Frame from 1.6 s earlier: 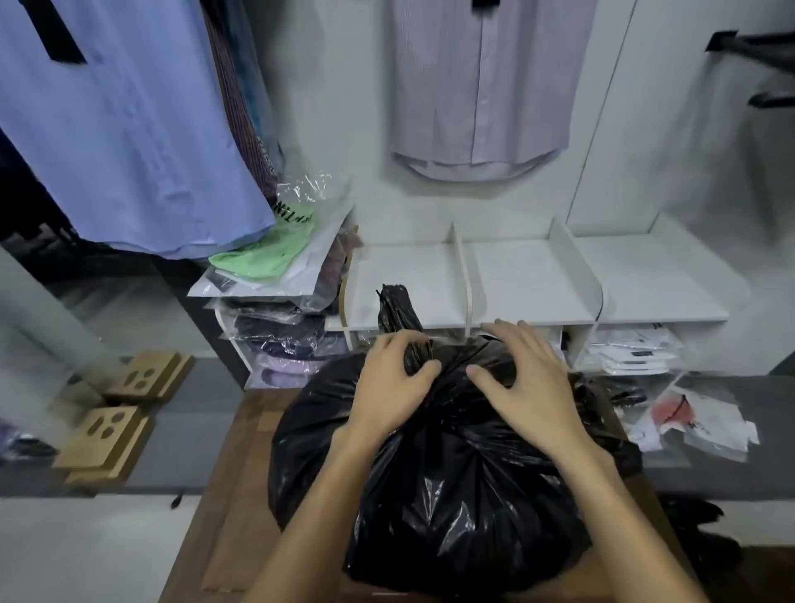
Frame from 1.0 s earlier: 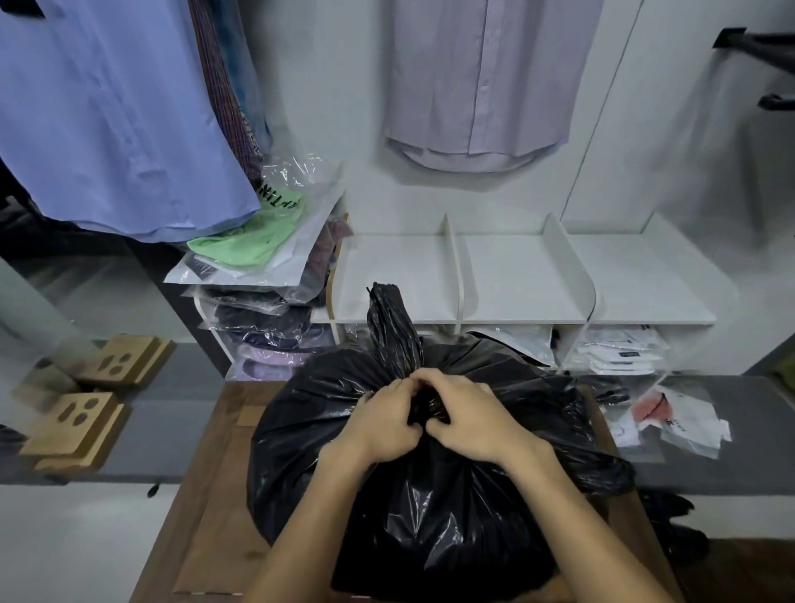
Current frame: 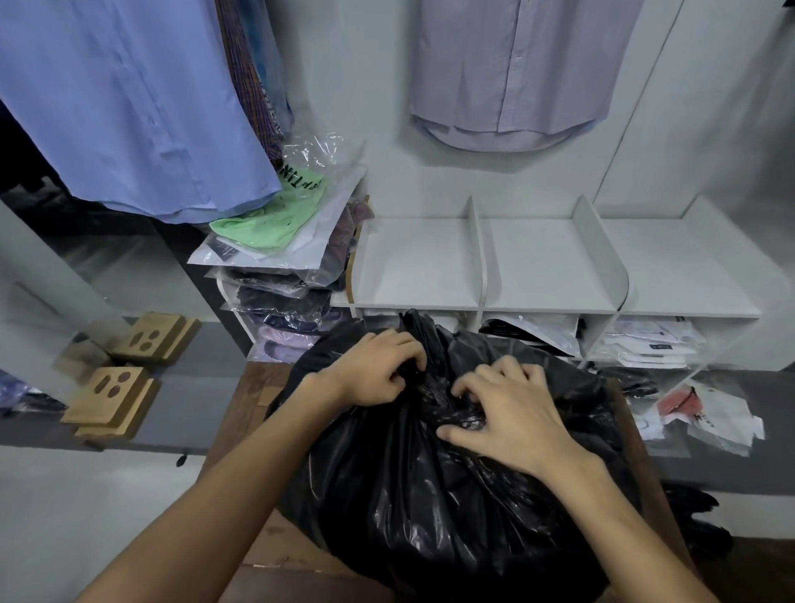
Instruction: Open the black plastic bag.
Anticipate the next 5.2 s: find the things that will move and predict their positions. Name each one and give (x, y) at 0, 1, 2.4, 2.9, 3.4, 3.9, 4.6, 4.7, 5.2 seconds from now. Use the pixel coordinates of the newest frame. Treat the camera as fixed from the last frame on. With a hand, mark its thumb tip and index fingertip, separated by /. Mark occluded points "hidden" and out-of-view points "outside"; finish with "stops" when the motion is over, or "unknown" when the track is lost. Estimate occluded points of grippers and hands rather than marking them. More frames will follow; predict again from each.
black plastic bag: (447, 472) (457, 422) (495, 462) (544, 461) (551, 468) (521, 472) (454, 480) (453, 480) (446, 480)
left hand: (400, 381)/(420, 368) (440, 333)/(452, 301) (529, 457)/(502, 437) (596, 378)/(599, 355) (564, 321)/(546, 306) (522, 336)/(508, 310) (349, 399)/(332, 344) (342, 398)/(328, 345) (323, 409)/(303, 332)
right hand: (437, 432)/(454, 402) (441, 419)/(421, 355) (579, 387)/(585, 344) (601, 320)/(595, 311) (648, 397)/(671, 324) (595, 351)/(590, 362) (501, 381)/(525, 373) (492, 384)/(502, 343) (335, 381)/(336, 359)

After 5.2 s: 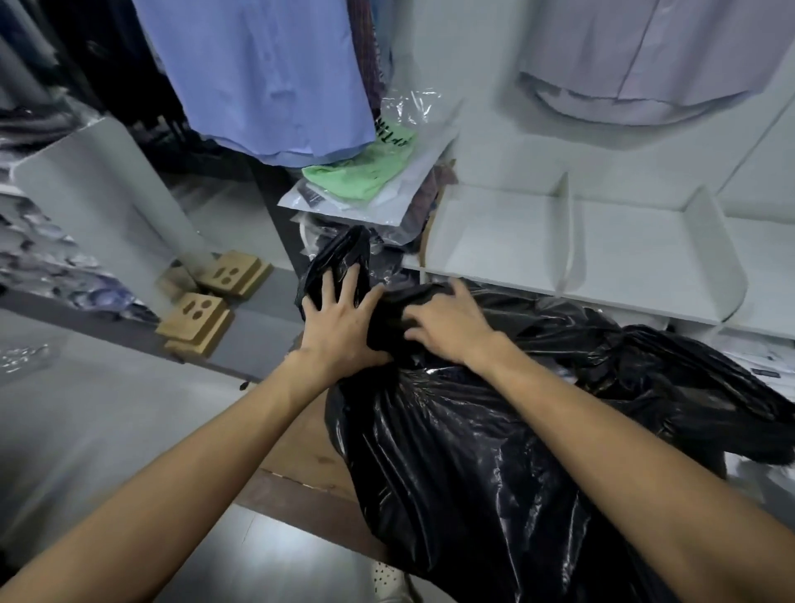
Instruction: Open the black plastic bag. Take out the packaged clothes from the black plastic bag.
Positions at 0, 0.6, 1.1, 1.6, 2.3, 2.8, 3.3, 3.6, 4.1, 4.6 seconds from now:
black plastic bag: (522, 441) (502, 434) (514, 429) (506, 440) (546, 465) stops
packaged navy patterned shirt: hidden (468, 326) (468, 326) (481, 325) (513, 300) (494, 280) (499, 378) (497, 382) (521, 376) (542, 258)
left hand: (388, 359)/(379, 283) (373, 342)/(346, 267) (434, 357)/(449, 295) (484, 378)/(491, 334) (485, 290)/(473, 304) (493, 266)/(496, 275) (502, 306)/(520, 308) (454, 313)/(469, 312) (490, 346)/(499, 326) (558, 122)/(534, 101)
right hand: (402, 335)/(405, 315) (489, 230)/(498, 207) (542, 363)/(537, 286) (554, 312)/(544, 278) (562, 310)/(543, 287) (558, 271)/(527, 295) (536, 380)/(532, 366) (595, 443)/(597, 427) (555, 383)/(562, 365) (599, 257)/(599, 212)

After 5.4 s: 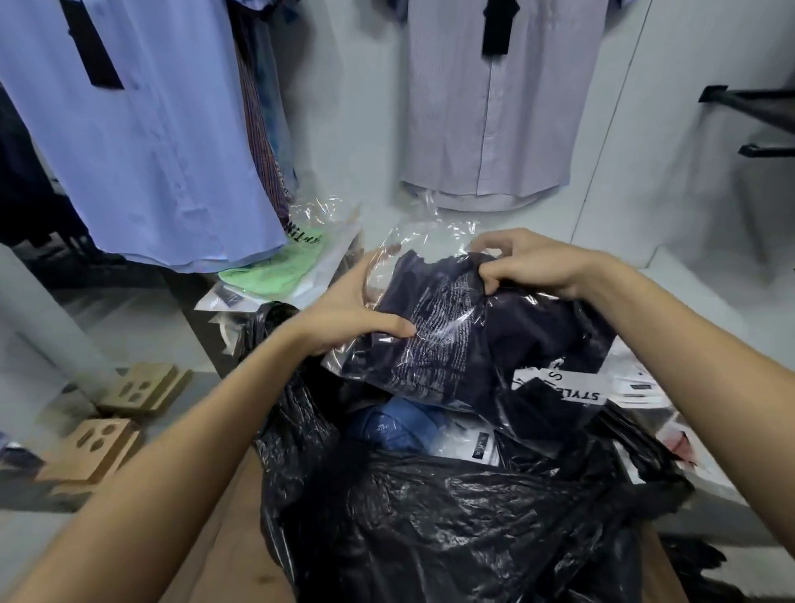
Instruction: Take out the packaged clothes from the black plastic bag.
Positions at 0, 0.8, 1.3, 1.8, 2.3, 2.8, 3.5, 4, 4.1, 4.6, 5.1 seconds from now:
packaged navy patterned shirt: (484, 336) (409, 325) (427, 339) (434, 331) (443, 308) (417, 266) (132, 496) (165, 572) (166, 570) (191, 565) (189, 554)
left hand: (409, 337)/(407, 257) (391, 306)/(394, 305) (369, 300)/(413, 327) (401, 341)/(404, 321) (400, 284)/(390, 284) (331, 233)/(330, 228) (50, 436)/(59, 430) (127, 502)/(132, 506) (141, 492)/(141, 497) (220, 512)/(206, 475) (210, 379)/(202, 355)
right hand: (487, 288)/(464, 267) (451, 320)/(472, 372) (444, 343)/(456, 320) (461, 278)/(464, 265) (485, 262)/(479, 255) (450, 214)/(451, 188) (183, 492)/(223, 404) (237, 553)/(266, 466) (235, 555)/(249, 467) outside/(221, 532) (202, 453)/(203, 414)

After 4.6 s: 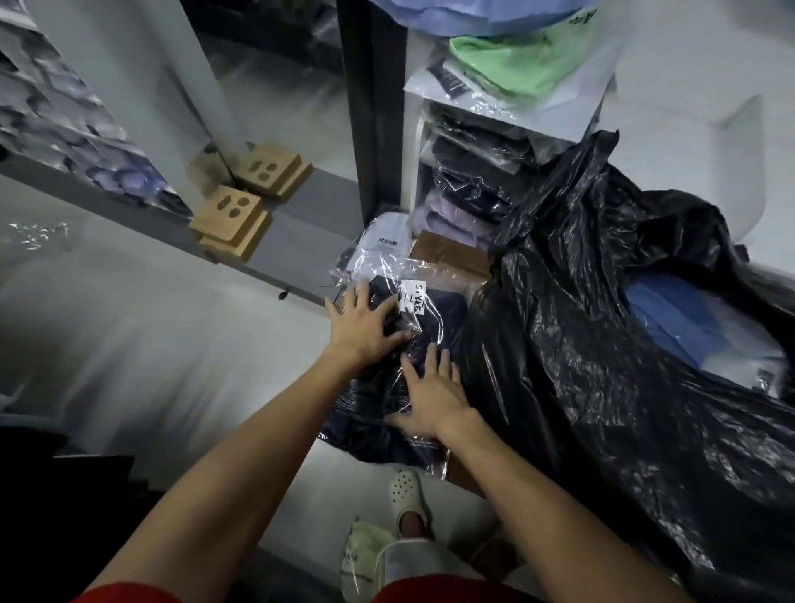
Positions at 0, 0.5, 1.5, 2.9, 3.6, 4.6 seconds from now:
packaged navy patterned shirt: (395, 373) (413, 370) (413, 370) (413, 370) (413, 370) hidden
packaged blue polo shirt: (673, 318) (673, 318) (705, 331) outside outside (389, 371)
left hand: (411, 332)/(393, 291) (488, 198)/(474, 160) (670, 332)/(669, 319) outside outside (405, 317)/(384, 284)
right hand: (388, 416)/(408, 350) (481, 291)/(482, 243) (699, 336)/(723, 355) outside outside (438, 380)/(442, 328)

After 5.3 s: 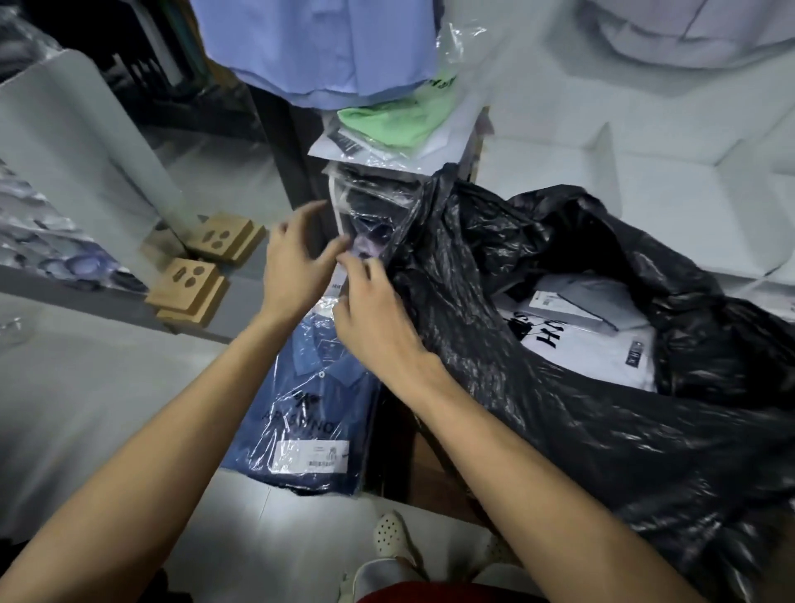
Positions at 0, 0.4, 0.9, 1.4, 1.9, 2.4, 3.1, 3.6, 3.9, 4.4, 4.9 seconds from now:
packaged gray polo shirt: (584, 302) (584, 302) (623, 317) (618, 301) (607, 299) (700, 220) (350, 253) (298, 396) (298, 399) (440, 378) (440, 378)
left hand: (349, 235)/(328, 203) (518, 232)/(527, 194) (616, 329)/(651, 296) (607, 283)/(595, 273) (675, 179)/(660, 222) (655, 183)/(654, 149) (330, 196)/(286, 152) (303, 357)/(269, 332) (296, 326)/(257, 307) (424, 182)/(390, 144) (605, 201)/(584, 149)
right hand: (350, 300)/(347, 259) (536, 259)/(550, 219) (690, 332)/(716, 300) (633, 341)/(651, 315) (628, 283)/(659, 240) outside (384, 241)/(433, 195) (333, 403)/(343, 358) (329, 385)/(345, 351) (428, 226)/(432, 194) (591, 233)/(602, 204)

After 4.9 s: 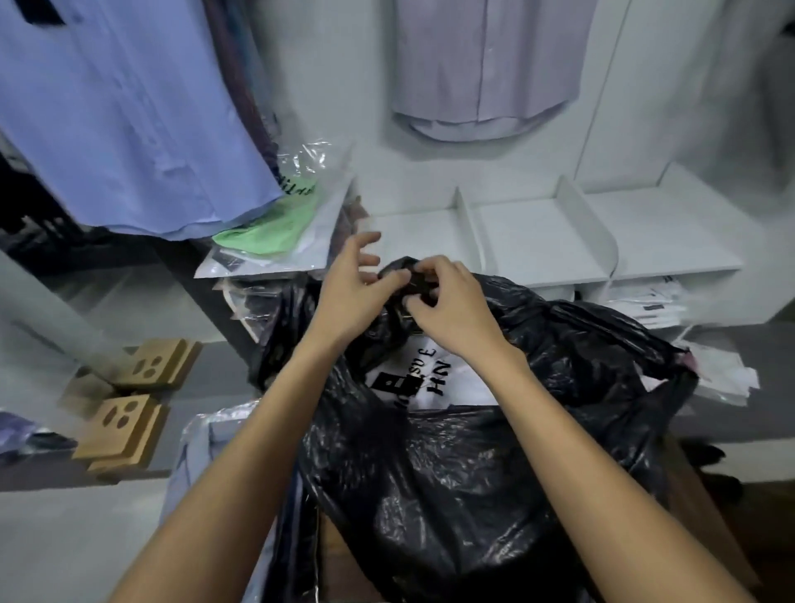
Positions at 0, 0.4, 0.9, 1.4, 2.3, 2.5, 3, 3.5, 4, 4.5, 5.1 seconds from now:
packaged white NH Fashion shirt: (435, 379) (466, 381) (466, 377) (463, 373) (454, 333) (454, 304) (497, 205) (712, 213) outside (710, 436) (671, 441)
left hand: (406, 272)/(382, 236) (488, 367)/(482, 345) (507, 382)/(520, 336) (502, 349)/(506, 330) (462, 261)/(455, 250) (432, 210)/(418, 204) (436, 156)/(419, 149) (653, 258)/(592, 227) (763, 430)/(731, 367) (666, 488)/(657, 420) (628, 486)/(626, 437)
right hand: (407, 298)/(413, 272) (495, 369)/(518, 347) (559, 365)/(589, 335) (548, 372)/(564, 354) (487, 322)/(493, 315) (492, 286)/(514, 252) (555, 246)/(573, 232) outside outside (730, 401)/(761, 413) (687, 417)/(722, 433)

